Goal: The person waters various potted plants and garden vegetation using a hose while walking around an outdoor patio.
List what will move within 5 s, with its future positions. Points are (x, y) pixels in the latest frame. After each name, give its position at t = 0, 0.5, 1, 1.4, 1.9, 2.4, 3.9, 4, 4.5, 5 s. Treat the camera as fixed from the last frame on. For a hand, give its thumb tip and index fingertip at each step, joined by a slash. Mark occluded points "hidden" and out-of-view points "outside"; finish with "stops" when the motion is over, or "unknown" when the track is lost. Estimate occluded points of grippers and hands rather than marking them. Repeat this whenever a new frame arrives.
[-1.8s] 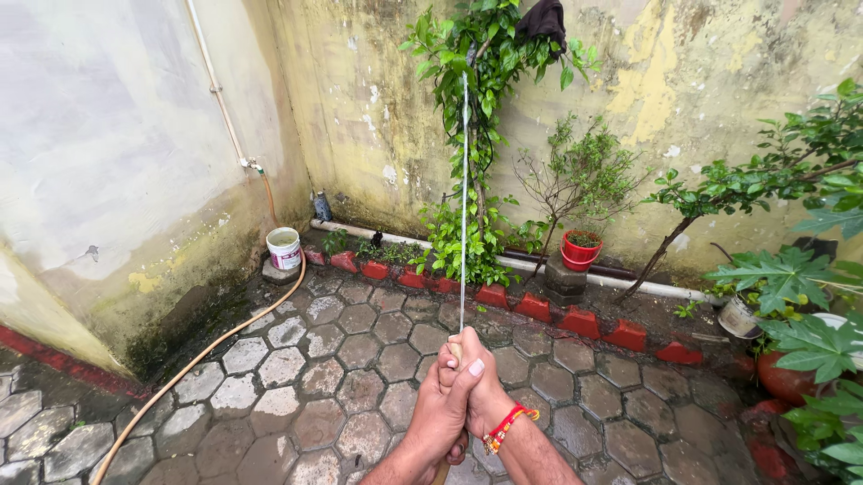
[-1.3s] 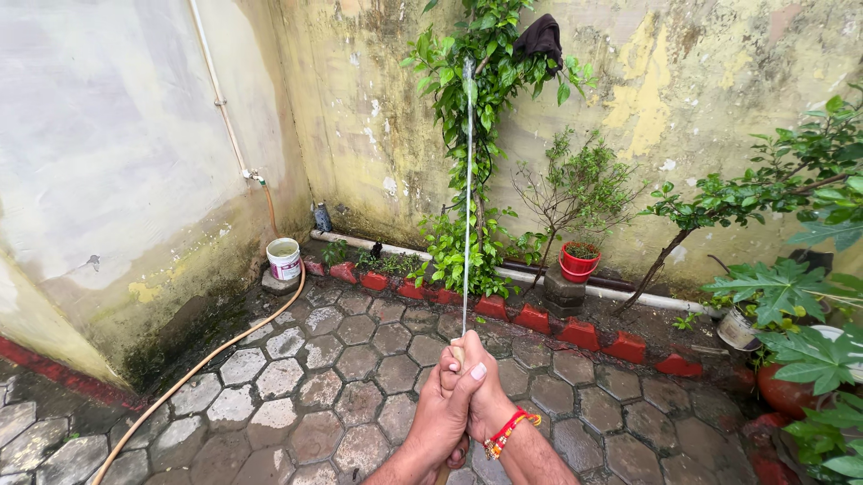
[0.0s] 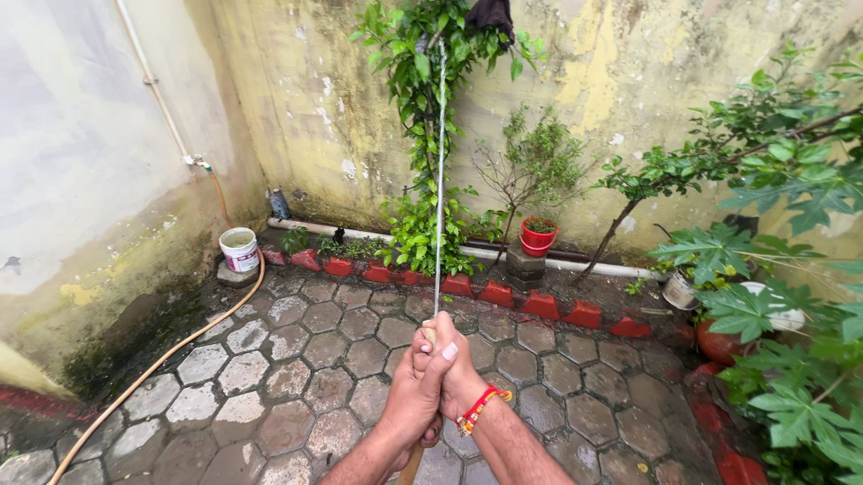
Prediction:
tan garden hose: (429, 335) (428, 338) (435, 339) (446, 336) (448, 335) (439, 336) (427, 339) (429, 338) (424, 340) (421, 341)
left hand: (451, 345)/(442, 357) (450, 346)/(439, 357) (457, 345)/(446, 359) (469, 345)/(456, 353) (469, 344)/(457, 348) (461, 346)/(449, 353) (448, 346)/(437, 358) (450, 347)/(437, 358) (444, 346)/(434, 358) (442, 347)/(431, 357)
right hand: (431, 316)/(430, 347) (430, 319)/(428, 348) (439, 317)/(436, 349) (452, 316)/(447, 348) (453, 316)/(448, 347) (445, 316)/(439, 349) (431, 319)/(429, 349) (431, 319)/(430, 349) (426, 319)/(424, 350) (424, 319)/(423, 351)

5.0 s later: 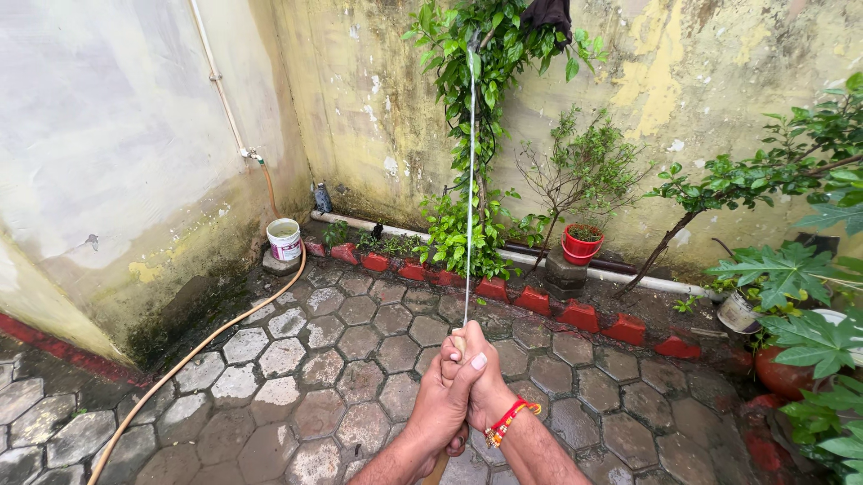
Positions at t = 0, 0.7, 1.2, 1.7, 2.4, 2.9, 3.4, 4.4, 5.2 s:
tan garden hose: (458, 345) (455, 346) (459, 347) (457, 348) (458, 349) (458, 351) (454, 352) (433, 357) (396, 361)
left hand: (481, 354)/(467, 362) (478, 355)/(466, 363) (480, 356)/(470, 366) (479, 356)/(468, 367) (480, 358)/(469, 367) (479, 361)/(468, 372) (476, 360)/(464, 372) (451, 369)/(444, 373) (410, 378)/(406, 376)
right hand: (462, 323)/(459, 355) (458, 327)/(455, 358) (464, 326)/(459, 359) (459, 328)/(456, 360) (459, 331)/(458, 361) (461, 332)/(458, 362) (458, 333)/(455, 364) (438, 337)/(434, 369) (401, 340)/(398, 373)

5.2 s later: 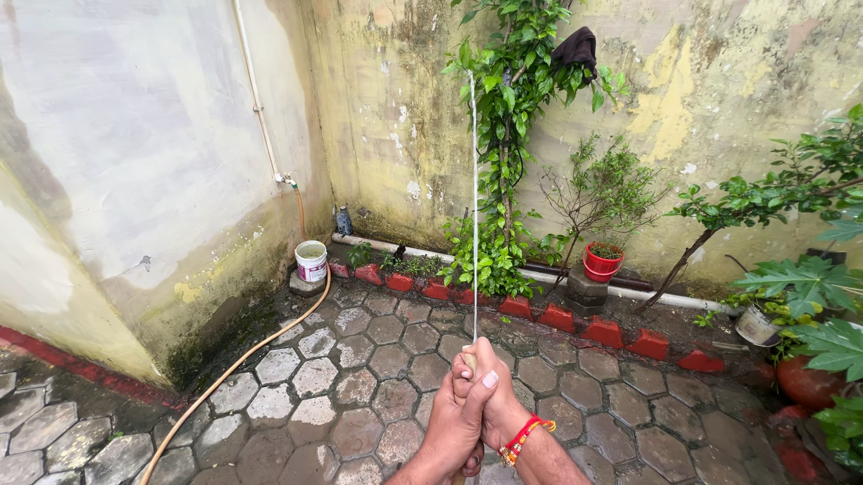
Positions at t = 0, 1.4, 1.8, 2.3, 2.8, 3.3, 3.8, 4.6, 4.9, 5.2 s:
tan garden hose: (469, 361) (514, 379) (542, 388) (536, 383) (541, 381) (534, 381) (541, 383) (558, 397) (549, 396) (522, 388)
left hand: (490, 374)/(477, 376) (535, 395)/(521, 394) (564, 405)/(548, 406) (554, 402)/(537, 399) (560, 400)/(542, 396) (554, 401)/(538, 395) (560, 405)/(544, 397) (577, 417)/(561, 410) (567, 416)/(550, 410) (542, 407)/(525, 402)
right hand: (470, 343)/(471, 372) (516, 361)/(515, 391) (548, 369)/(542, 400) (540, 364)/(533, 393) (547, 363)/(540, 393) (540, 363)/(535, 393) (547, 365)/(540, 396) (564, 379)/(556, 410) (554, 378)/(547, 408) (526, 369)/(524, 401)

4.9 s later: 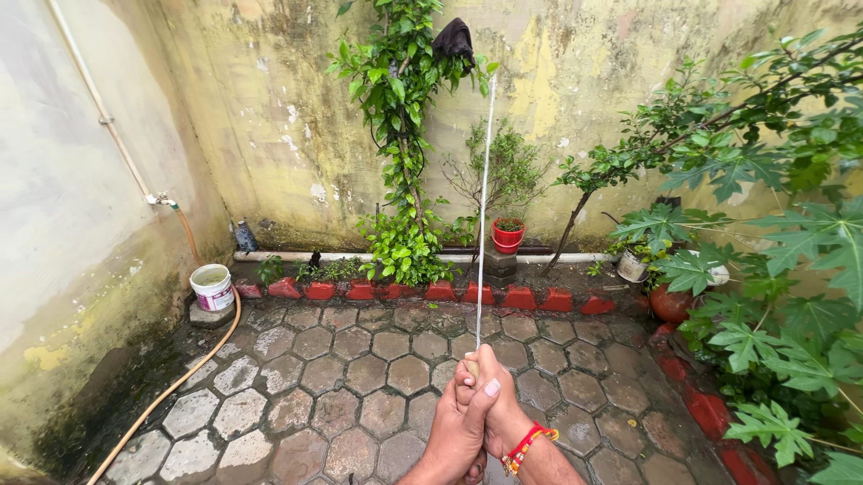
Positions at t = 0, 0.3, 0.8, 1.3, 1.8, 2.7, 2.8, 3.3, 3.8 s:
tan garden hose: (472, 368) (446, 367) (430, 370) (431, 371) stops
left hand: (489, 382)/(476, 381) (466, 380)/(453, 379) (450, 380)/(440, 383) stops
right hand: (474, 350)/(472, 380) (448, 348)/(450, 379) (431, 351)/(433, 382) (431, 353)/(430, 381) (429, 354)/(433, 385) (434, 362)/(435, 393) (434, 364)/(436, 394) (434, 361)/(437, 391) (431, 358)/(432, 387)

